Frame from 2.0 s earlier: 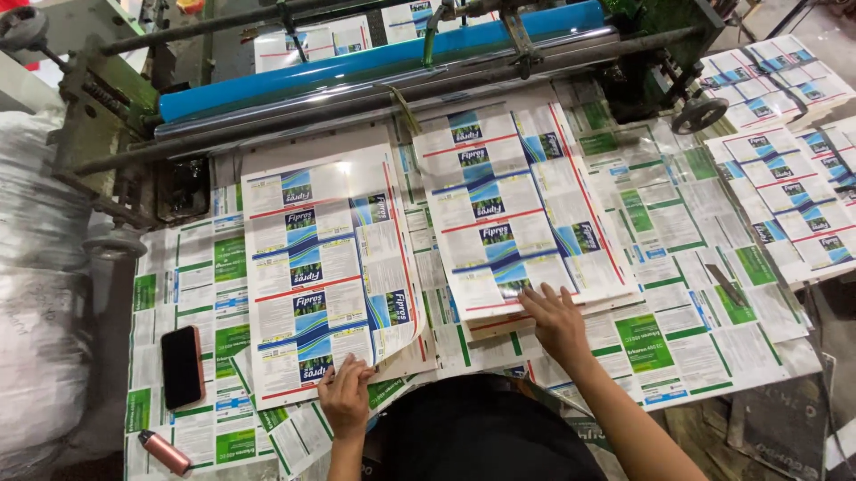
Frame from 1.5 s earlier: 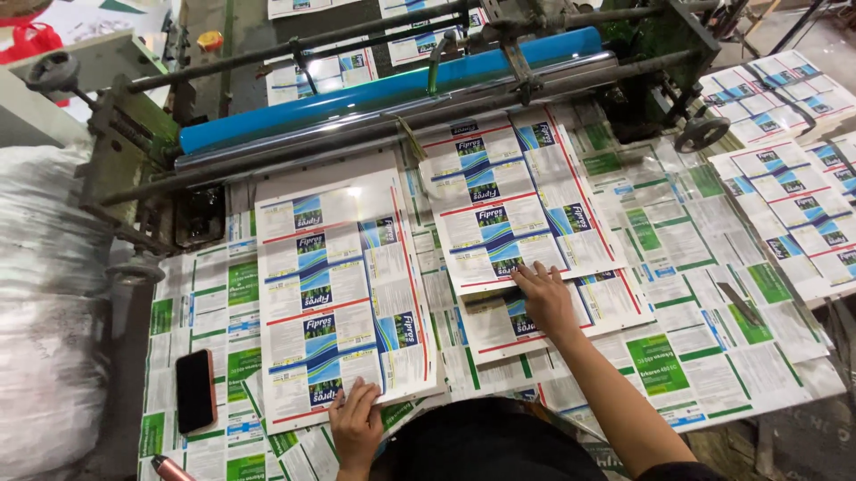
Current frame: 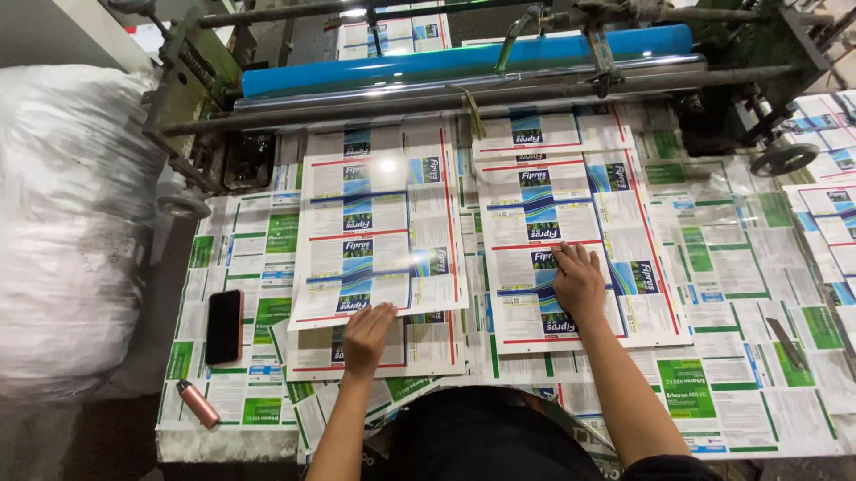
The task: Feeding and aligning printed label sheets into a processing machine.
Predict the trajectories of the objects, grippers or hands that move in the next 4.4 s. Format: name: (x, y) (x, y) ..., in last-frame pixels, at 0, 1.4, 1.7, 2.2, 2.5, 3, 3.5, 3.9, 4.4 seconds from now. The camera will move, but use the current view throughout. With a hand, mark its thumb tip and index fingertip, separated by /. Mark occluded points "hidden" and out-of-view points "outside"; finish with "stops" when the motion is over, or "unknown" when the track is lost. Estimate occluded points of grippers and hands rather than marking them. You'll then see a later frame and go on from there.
printed label sheet: (379, 234) (416, 9) stops
printed label sheet: (578, 254) (582, 225) (604, 214) (589, 219) (597, 196) (611, 180) outside stops
printed label sheet: (401, 347) (401, 347) (401, 347) (401, 347) (401, 347) (401, 347) (372, 268) (374, 243) (382, 245)
left hand: (381, 317)/(394, 306) (409, 369)/(402, 344) (409, 371)/(403, 349) (410, 367)/(403, 344) (409, 370)/(401, 345) (406, 372)/(400, 347) (398, 360)/(397, 347) (369, 313)/(370, 312) (385, 342)/(396, 329)
right hand: (563, 264)/(554, 246) (558, 338)/(554, 320) (590, 298)/(581, 294) (571, 334)/(554, 311) (567, 304)/(551, 281) (560, 272)/(546, 252) stops

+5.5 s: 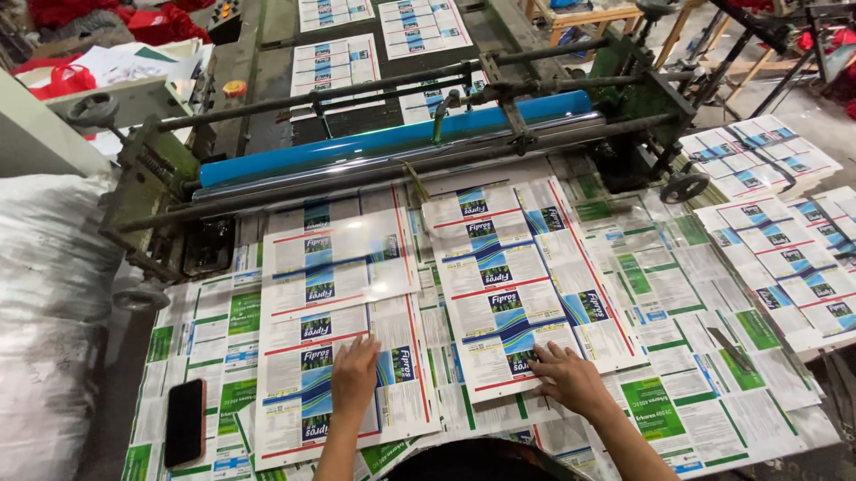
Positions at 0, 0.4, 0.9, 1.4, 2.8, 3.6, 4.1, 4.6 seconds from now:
printed label sheet: (528, 287) (519, 279) (523, 298) (534, 316) (517, 78) stops
printed label sheet: (345, 374) (345, 374) (345, 374) (339, 345) (349, 348) (307, 384) (328, 344) (341, 305)
left hand: (377, 352)/(377, 344) (383, 433)/(376, 414) (383, 440)/(377, 420) (374, 428)/(374, 421) (377, 417)/(371, 408) (366, 440)/(375, 427) (361, 399)/(370, 387) (350, 354)/(361, 342)
right hand: (540, 389)/(529, 362) (539, 376)/(534, 370) (539, 385)/(539, 373) (556, 353)/(554, 348) (536, 324)/(520, 303) (535, 322)/(525, 308) stops

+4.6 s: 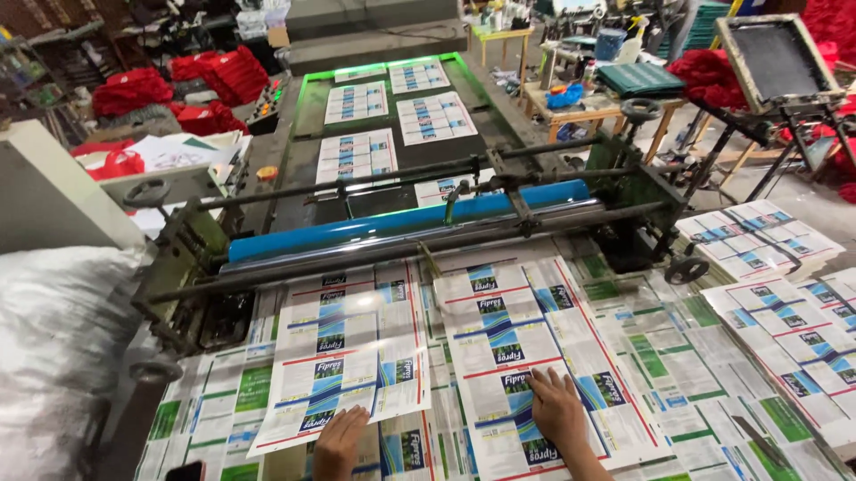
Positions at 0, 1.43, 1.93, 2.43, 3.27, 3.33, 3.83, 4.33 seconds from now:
printed label sheet: (348, 354) (378, 205) stops
printed label sheet: (542, 367) (542, 367) (549, 376) (541, 367) (540, 351) (540, 352) (537, 362) (524, 342)
printed label sheet: (388, 452) (388, 452) (388, 452) (371, 403) (358, 399) stops
right hand: (537, 390)/(528, 375) (540, 427)/(534, 406) outside/(547, 462) (555, 473)/(554, 462) (558, 456)/(564, 452) (558, 446)/(564, 442) (567, 478)/(552, 459) (564, 460)/(539, 435)

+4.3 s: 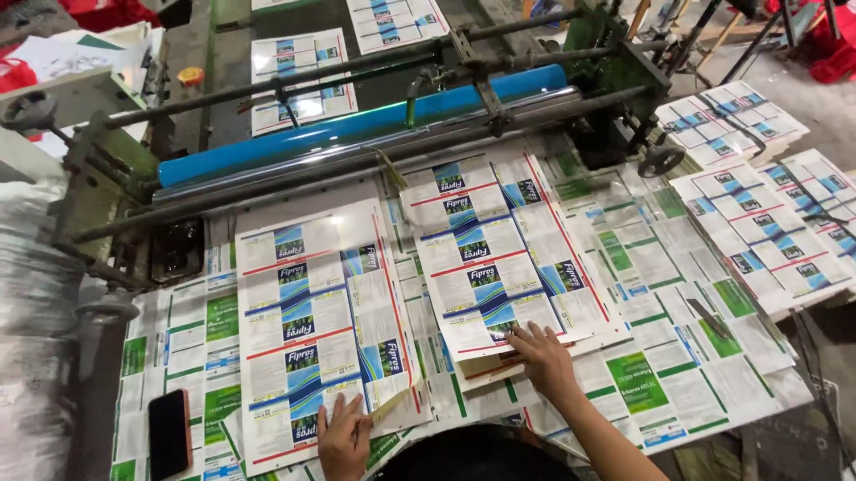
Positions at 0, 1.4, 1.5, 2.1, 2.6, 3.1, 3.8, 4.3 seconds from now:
printed label sheet: (498, 251) (399, 93) stops
printed label sheet: (321, 334) (318, 344) (311, 334) (324, 306) (318, 292) (283, 260) stops
printed label sheet: hidden (526, 303) (526, 303) (526, 303) (526, 303) (526, 303) (500, 292) (506, 280)
left hand: (367, 415)/(363, 421) (339, 401)/(335, 400) (331, 401)/(331, 396) (363, 394)/(370, 384) (352, 344)/(360, 335) (376, 395)/(373, 377) (375, 437)/(372, 394) (369, 438)/(367, 415)
right hand: (531, 352)/(508, 333) (505, 299)/(498, 282) (505, 299)/(500, 283) (509, 295)/(505, 282) (511, 301)/(508, 288) (514, 364)/(512, 335) (538, 341)/(528, 332) (530, 384)/(515, 367)

